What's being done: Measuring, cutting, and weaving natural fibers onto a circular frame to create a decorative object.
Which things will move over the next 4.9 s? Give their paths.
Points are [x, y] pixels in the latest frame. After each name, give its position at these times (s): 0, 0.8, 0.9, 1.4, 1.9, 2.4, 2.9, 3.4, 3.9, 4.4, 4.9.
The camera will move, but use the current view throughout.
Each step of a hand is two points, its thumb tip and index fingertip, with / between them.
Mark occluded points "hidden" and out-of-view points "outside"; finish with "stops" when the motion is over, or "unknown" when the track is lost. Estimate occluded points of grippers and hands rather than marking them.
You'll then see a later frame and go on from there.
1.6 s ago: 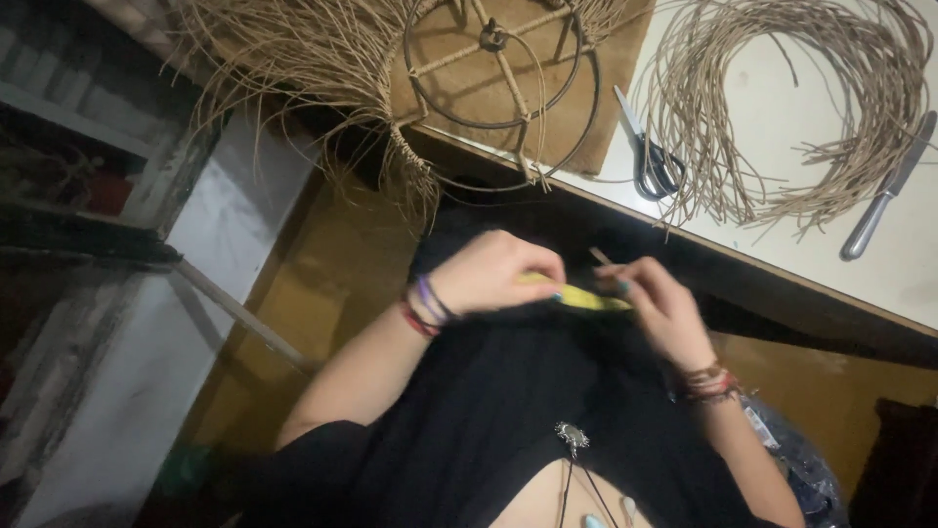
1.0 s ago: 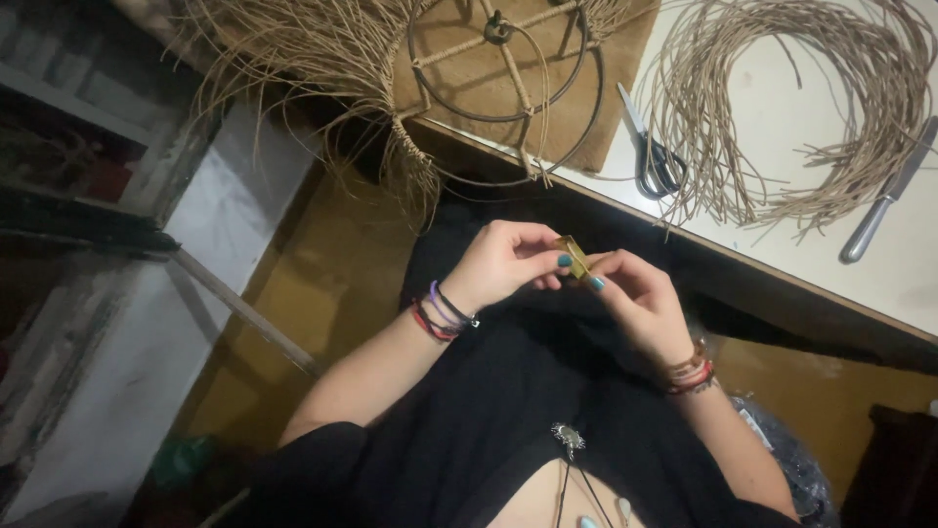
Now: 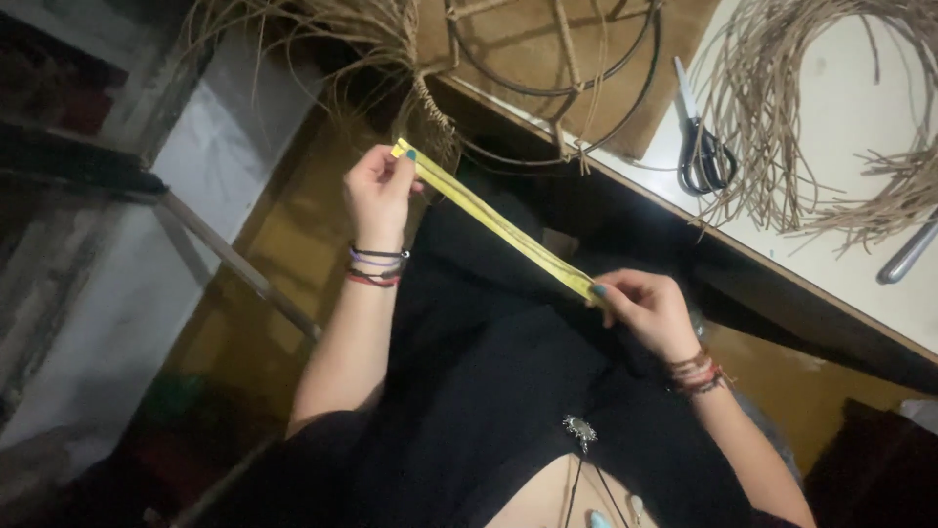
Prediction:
yellow measuring tape: [495, 223] [551, 268] [545, 268] [521, 274] [599, 294] [606, 303] [618, 319] [598, 312] [599, 309] [568, 273] [564, 282]
small bunch of tan fiber strands: [498, 219] [550, 260] [537, 256] [618, 309] [596, 287] [601, 319] [617, 315] [605, 310] [607, 308] [654, 325] [657, 298]
left hand: [408, 158]/[414, 160] [491, 234]/[490, 236] [452, 218]/[450, 221] [610, 310]/[609, 306] [530, 264]/[527, 268] [591, 301]/[607, 286] [603, 311]/[602, 312] [575, 296]/[571, 302] [579, 297]/[577, 302] [654, 333]/[676, 322] [656, 296]/[651, 301]
right hand: [600, 288]/[589, 284] [637, 298]/[627, 294] [652, 312]/[642, 309] [624, 312]/[617, 312] [683, 334]/[675, 327] [661, 337]/[655, 331] [676, 342]/[666, 332] [672, 344]/[661, 335] [675, 337]/[664, 331] [678, 339]/[681, 336] [658, 303]/[663, 303]

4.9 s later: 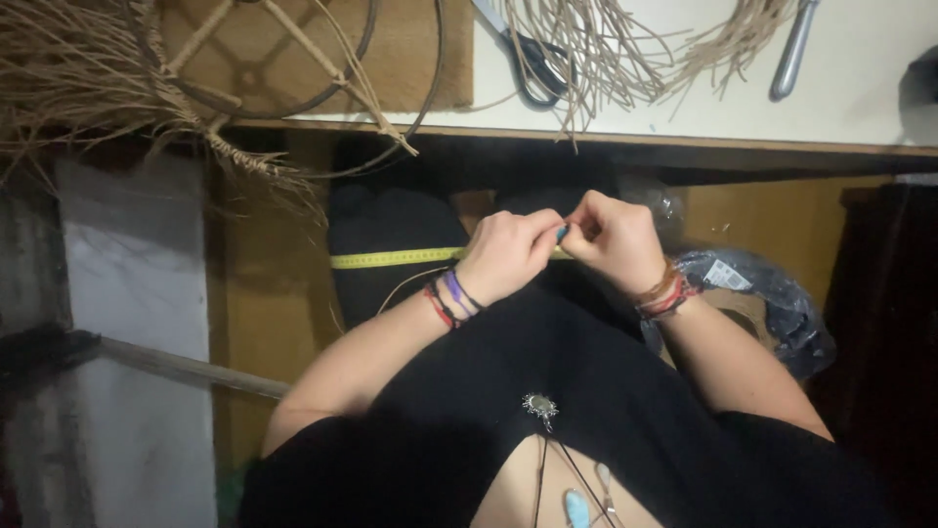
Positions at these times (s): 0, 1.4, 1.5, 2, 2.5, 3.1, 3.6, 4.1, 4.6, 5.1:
black-handled scissors: [523, 50] [576, 219] [541, 254] [529, 252] [518, 250] [512, 255] [512, 76] [491, 70] stops
small bunch of tan fiber strands: [563, 229] [456, 183] [460, 186] [449, 192] [498, 231] [489, 241] [473, 216] [486, 194] [512, 228] [496, 201]
left hand: [556, 231]/[557, 235] [436, 192]/[451, 209] [439, 193]/[451, 214] [432, 203]/[449, 217] [485, 236]/[496, 251] [486, 247]/[491, 270] [472, 226]/[471, 250] [481, 216]/[490, 234] [510, 208]/[516, 196] [462, 178]/[471, 179]
right hand: [570, 230]/[574, 227] [574, 181]/[568, 179] [541, 268]/[537, 255] [563, 277]/[513, 257] [510, 304]/[509, 261] [514, 293]/[516, 283] [528, 122]/[544, 78] [541, 203]/[526, 217] [524, 222]/[509, 224] [537, 221]/[524, 231]

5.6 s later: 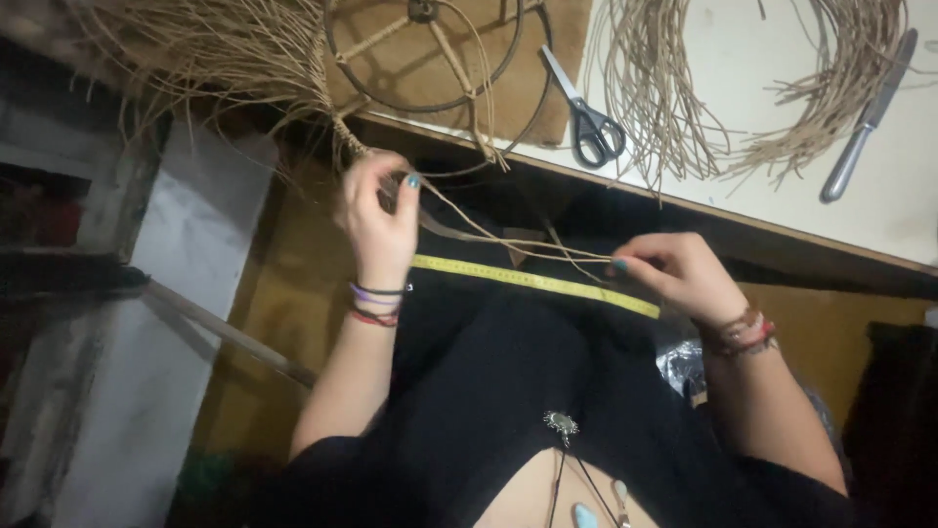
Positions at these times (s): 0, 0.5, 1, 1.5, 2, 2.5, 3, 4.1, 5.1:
black-handled scissors: [583, 114] [583, 114] [583, 114] [583, 114] [583, 114] [583, 114] [588, 112] [600, 274] [583, 116]
small bunch of tan fiber strands: [498, 239] [564, 265] [509, 264] [518, 248] [562, 262] [563, 235] [547, 217] [572, 271] [527, 180]
left hand: [416, 175]/[400, 161] [553, 266]/[545, 261] [457, 279]/[455, 225] [479, 245]/[471, 250] [571, 294]/[583, 203] [550, 241]/[555, 242] [531, 221]/[539, 230] [562, 282]/[563, 300] [524, 188]/[546, 193]
right hand: [617, 262]/[611, 263] [578, 269]/[575, 272] [602, 265]/[602, 267] [624, 261]/[620, 259] [569, 266]/[575, 266] [588, 191]/[590, 180] [594, 147]/[616, 132] [595, 323]/[583, 298] [574, 224]/[567, 220]

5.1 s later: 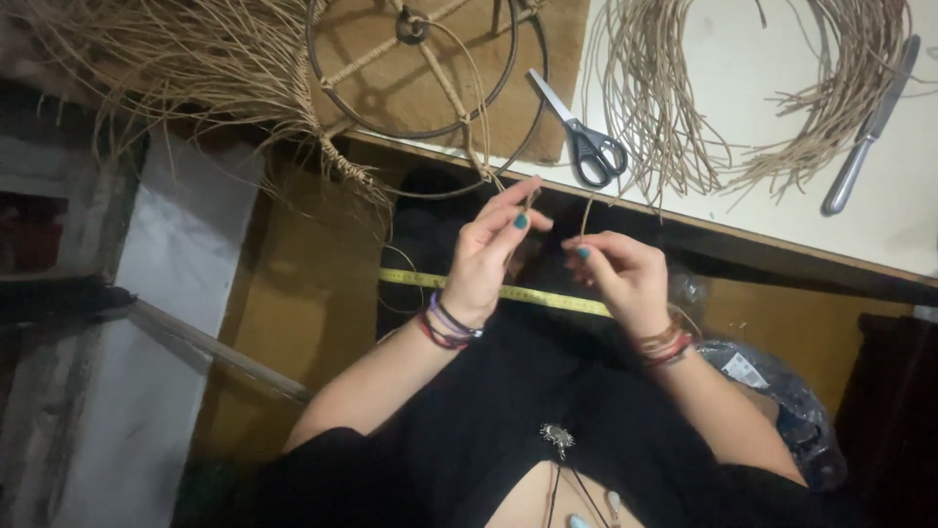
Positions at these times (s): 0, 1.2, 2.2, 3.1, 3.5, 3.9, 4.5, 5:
black-handled scissors: [579, 135] [579, 135] [579, 135] [579, 135] [579, 135] [581, 129] [610, 287] [601, 291]
small bunch of tan fiber strands: [528, 208] [580, 251] [455, 322] [557, 291] [572, 269] [545, 226] [536, 222] [576, 278]
left hand: [525, 217]/[548, 221] [584, 230]/[596, 224] [588, 301]/[595, 252] [562, 325]/[574, 237] [556, 275]/[556, 275] [531, 236]/[536, 255] [522, 231]/[526, 247] [571, 285]/[576, 305]
right hand: [576, 248]/[569, 243] [592, 256]/[578, 270] [585, 294]/[587, 300] [587, 297]/[578, 282] [603, 272]/[589, 260] [610, 163]/[607, 133] [611, 344]/[605, 321] [593, 330]/[586, 313]

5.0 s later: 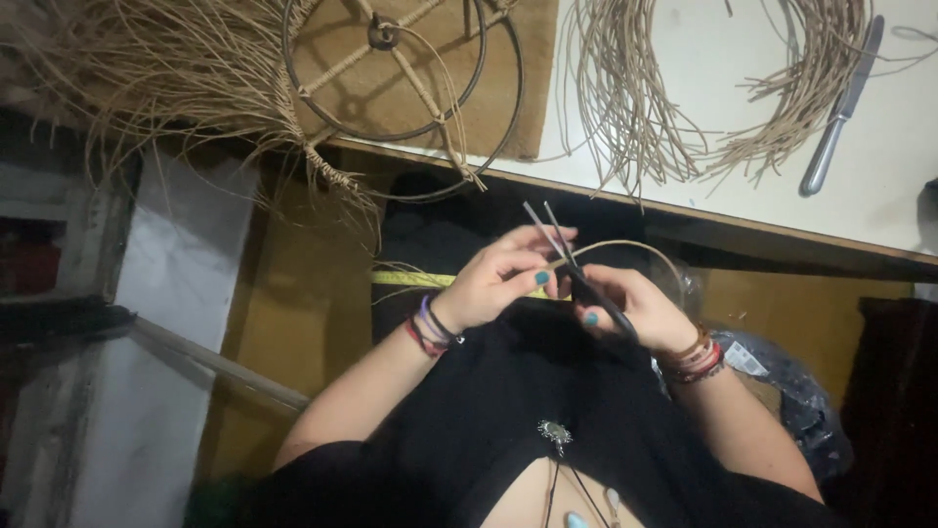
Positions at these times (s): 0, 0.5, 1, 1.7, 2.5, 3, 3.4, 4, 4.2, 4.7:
black-handled scissors: [577, 276] [592, 134] [555, 112] [555, 112] [555, 112] [555, 112] [555, 112] [555, 112] [553, 105] [636, 240]
small bunch of tan fiber strands: [554, 265] [529, 245] [496, 232] [555, 209] [515, 282] [533, 285] [506, 252] [563, 244] [555, 228] [524, 212]
left hand: [549, 272]/[555, 291] [528, 255]/[540, 273] [500, 201]/[522, 205] [556, 218]/[575, 225] [336, 201]/[358, 189] [499, 288]/[506, 285] [363, 241]/[369, 246] [553, 255]/[554, 257] [539, 241]/[540, 252] [507, 227]/[515, 244]
right hand: [574, 316]/[570, 301] [599, 187]/[613, 131] [576, 216]/[563, 234] [550, 248]/[541, 241] [607, 281]/[597, 282] [588, 287]/[593, 296] [663, 275]/[666, 281] [573, 234]/[564, 237] [589, 136]/[582, 110] [643, 297]/[625, 259]

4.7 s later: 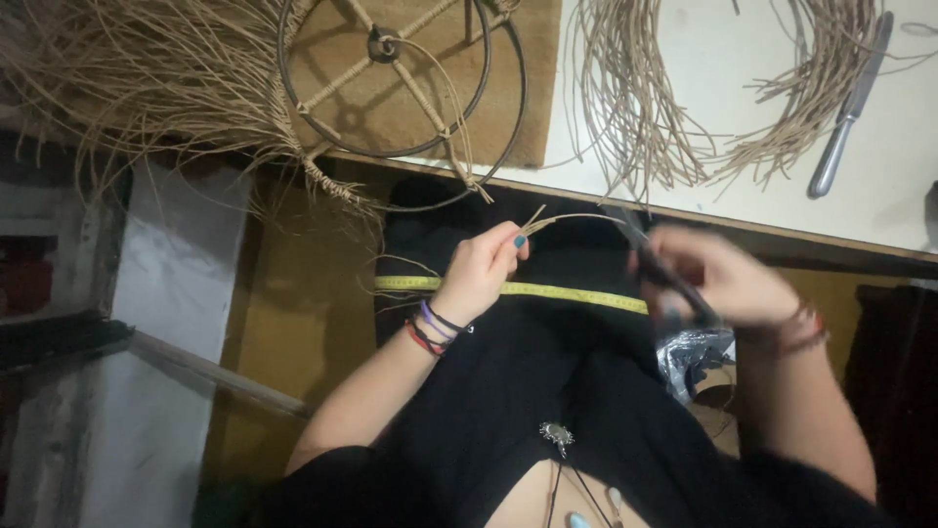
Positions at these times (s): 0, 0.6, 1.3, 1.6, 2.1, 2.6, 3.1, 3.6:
black-handled scissors: [651, 264] [644, 302] [591, 150] [558, 109] stops
small bunch of tan fiber strands: [531, 227] [609, 289] [582, 243] [557, 228] [559, 252] [682, 80] hidden hidden
left hand: [513, 243]/[522, 259] [590, 295]/[592, 313] [573, 252]/[580, 279] [549, 241]/[560, 263] [512, 296]/[517, 309] [731, 1]/outside [621, 253]/[616, 238] [421, 194]/[510, 109]
right hand: [656, 316]/[635, 275] [625, 339]/[616, 311] [590, 184]/[613, 162] [571, 184]/[549, 159] outside [787, 181]/[812, 146] [657, 291]/[652, 236] [844, 286]/[750, 196]

